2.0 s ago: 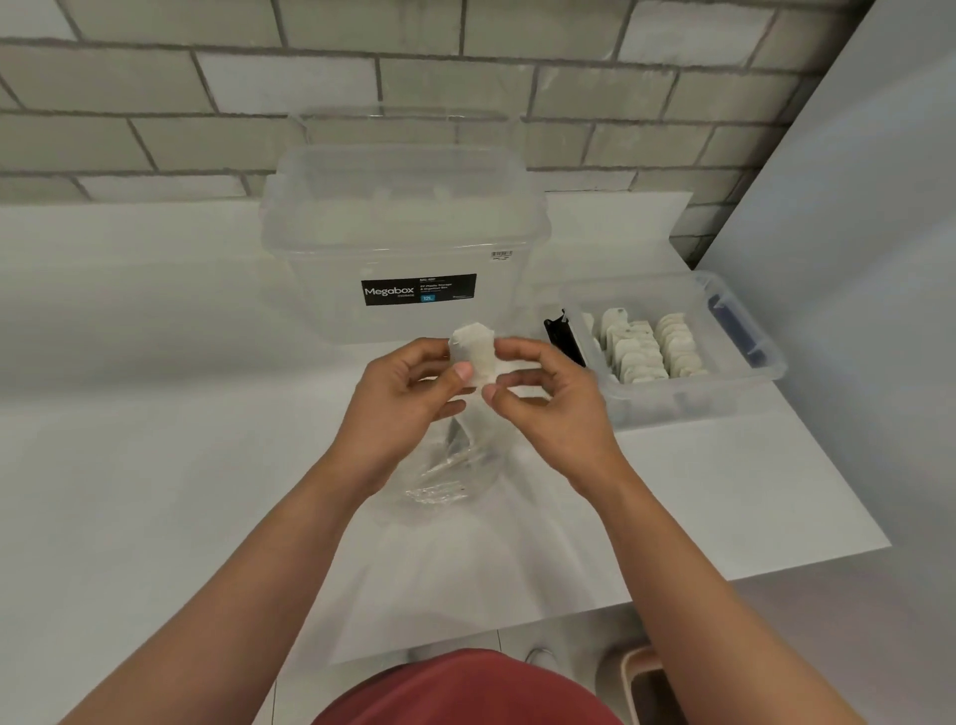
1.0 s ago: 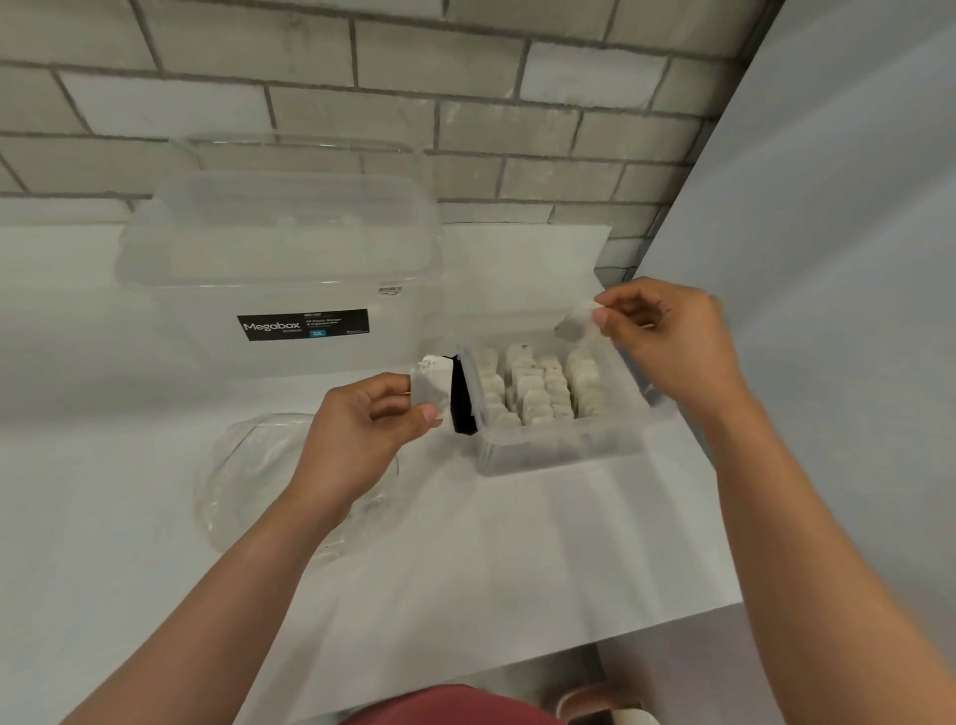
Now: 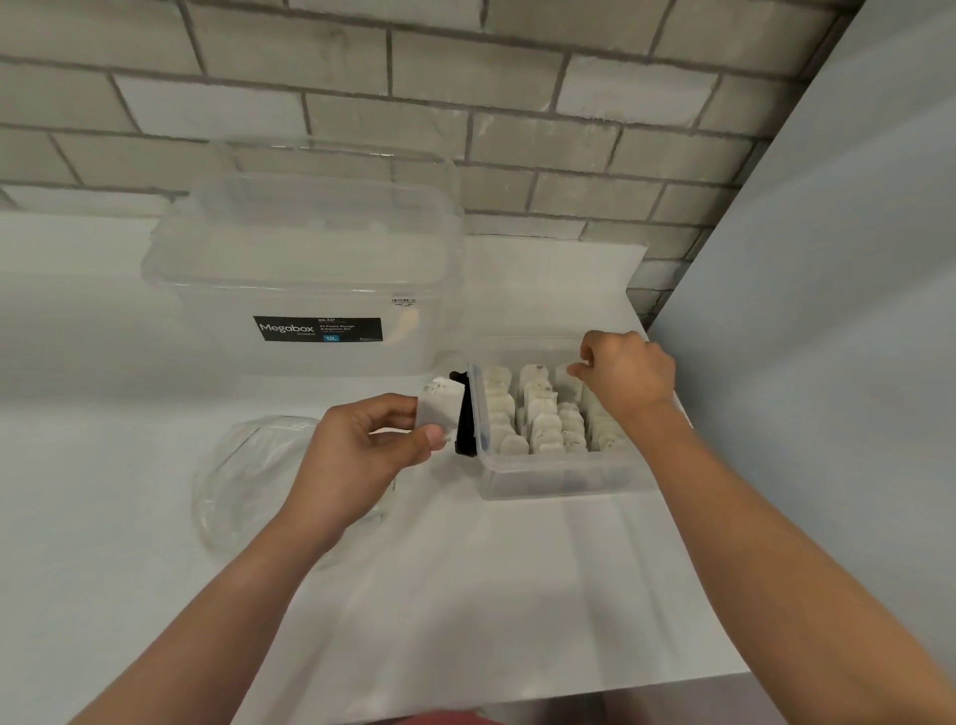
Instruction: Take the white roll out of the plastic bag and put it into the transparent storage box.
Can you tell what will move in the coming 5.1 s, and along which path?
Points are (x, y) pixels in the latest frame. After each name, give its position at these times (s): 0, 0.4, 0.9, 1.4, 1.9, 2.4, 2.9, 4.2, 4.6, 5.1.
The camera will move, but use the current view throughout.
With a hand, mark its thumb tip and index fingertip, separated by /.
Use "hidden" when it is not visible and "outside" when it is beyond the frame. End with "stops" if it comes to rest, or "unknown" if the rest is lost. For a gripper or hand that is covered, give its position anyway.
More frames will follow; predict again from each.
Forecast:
clear plastic bag: (284, 486) (284, 486) (284, 486) (284, 486) (284, 486) (280, 497) (283, 493) (320, 508) (310, 510) (323, 514)
white roll packet: (439, 407) (494, 403) (593, 360) (570, 393) stops
white roll packet: hidden hidden hidden hidden hidden hidden hidden (331, 520) (323, 495) (323, 456)
left hand: (438, 431)/(439, 417) (487, 423)/(487, 397) (519, 458)/(519, 451) (512, 461)/(510, 464) (458, 460)/(462, 442) (286, 512)/(285, 462) (233, 506)/(263, 412) (282, 541)/(297, 482) (283, 536)/(292, 466) (304, 474)/(311, 471)
right hand: (574, 361)/(595, 359) (519, 384)/(513, 363) (614, 343)/(607, 345) (583, 372)/(579, 372) (571, 358)/(575, 359) (308, 476)/(293, 475) (360, 503)/(354, 509) (334, 529)/(310, 517) (315, 484)/(307, 482) (314, 457)/(312, 446)

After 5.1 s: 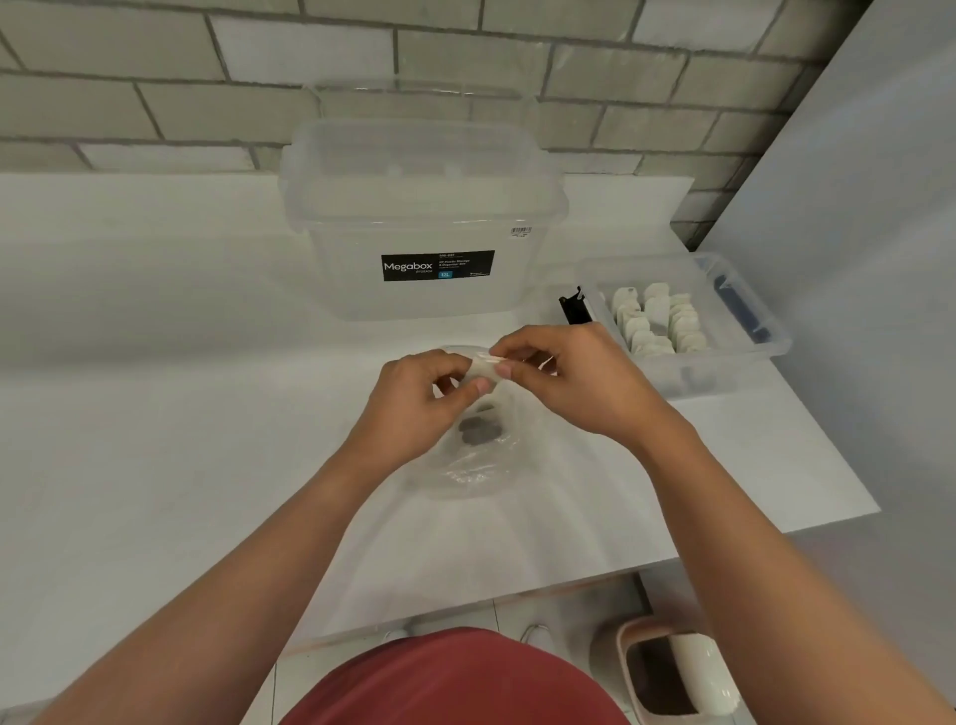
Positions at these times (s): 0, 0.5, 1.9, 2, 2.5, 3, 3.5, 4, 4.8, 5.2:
clear plastic bag: (471, 429) (471, 429) (471, 429) (471, 429) (471, 429) (471, 429) (471, 429) (471, 429) (471, 429) (504, 411)
white roll packet: (481, 372) (676, 294) (676, 311) (676, 312) (676, 312) (676, 312) hidden hidden hidden hidden
white roll packet: hidden (483, 425) (480, 383) (492, 364) (495, 347) (501, 313) (562, 317) (709, 267) (666, 330) (665, 330)
left hand: (487, 381)/(488, 380) (496, 425)/(491, 410) (476, 390)/(481, 381) (493, 376)/(494, 363) (497, 372)/(497, 352) (512, 338)/(489, 295) (545, 332)/(555, 324) (656, 363)/(646, 340) (651, 367)/(644, 341) (500, 407)/(494, 378)
right hand: (503, 363)/(493, 356) (710, 291)/(702, 287) (583, 301)/(579, 302) (537, 323)/(528, 314) (518, 326)/(509, 327) (517, 328)/(519, 321) (585, 301)/(576, 286) (726, 248)/(719, 248) (671, 311)/(671, 302) (638, 325)/(635, 311)

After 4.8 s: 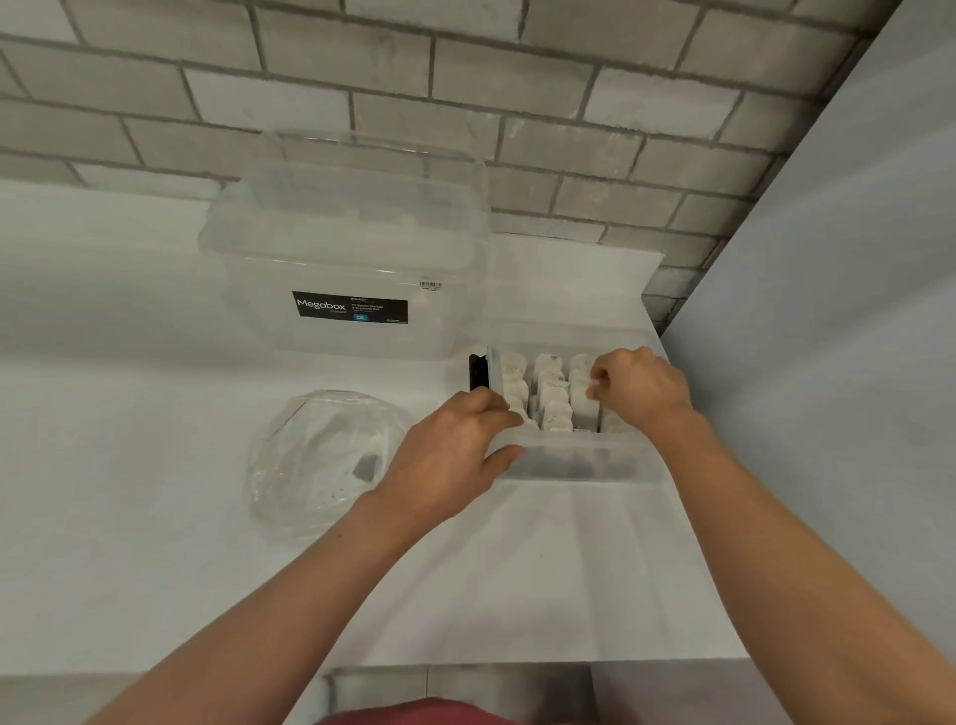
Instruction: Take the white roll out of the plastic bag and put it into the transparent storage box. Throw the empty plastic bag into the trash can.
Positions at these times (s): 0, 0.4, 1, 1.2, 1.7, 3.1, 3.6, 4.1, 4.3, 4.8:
clear plastic bag: (326, 460) (348, 465) (322, 485) (317, 478) (321, 474) (321, 449) stops
white roll packet: (366, 468) (366, 468) (365, 477) (360, 472) (336, 482) (614, 358) (592, 409) (593, 397) stops
left hand: (519, 443)/(522, 414) (362, 459)/(362, 428) (316, 521)/(319, 472) (314, 512)/(321, 455) (332, 494)/(323, 473) (533, 441)/(512, 364) (543, 432)/(501, 358) stops
right hand: (590, 386)/(596, 376) (505, 396)/(507, 381) (392, 481)/(394, 479) (370, 480)/(383, 480) (363, 465)/(365, 454) (646, 345)/(636, 343) (603, 392)/(597, 390) (622, 371)/(620, 356) (633, 384)/(666, 352) (618, 437)/(689, 384)

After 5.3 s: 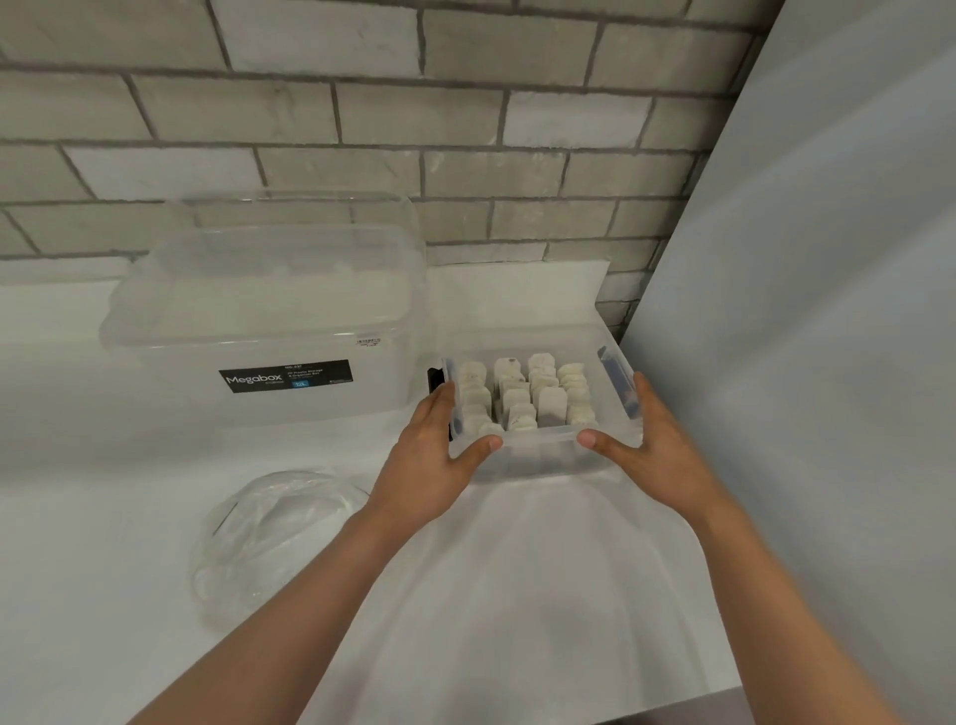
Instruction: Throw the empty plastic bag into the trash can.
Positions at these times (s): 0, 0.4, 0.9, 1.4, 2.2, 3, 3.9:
clear plastic bag: (279, 549) (279, 549) (279, 549) (279, 549) (313, 593) outside outside
small transparent storage box with black latches: (533, 404) (523, 324) (513, 309) (513, 319) (513, 319) (513, 319) hidden
left hand: (498, 433)/(451, 374) (493, 337)/(452, 301) (483, 314)/(444, 289) (304, 534)/(284, 444) (275, 668)/(305, 592) outside outside
right hand: (584, 433)/(637, 370) (558, 336)/(604, 296) (546, 313)/(590, 271) (375, 535)/(431, 431) (346, 636)/(338, 551) outside outside

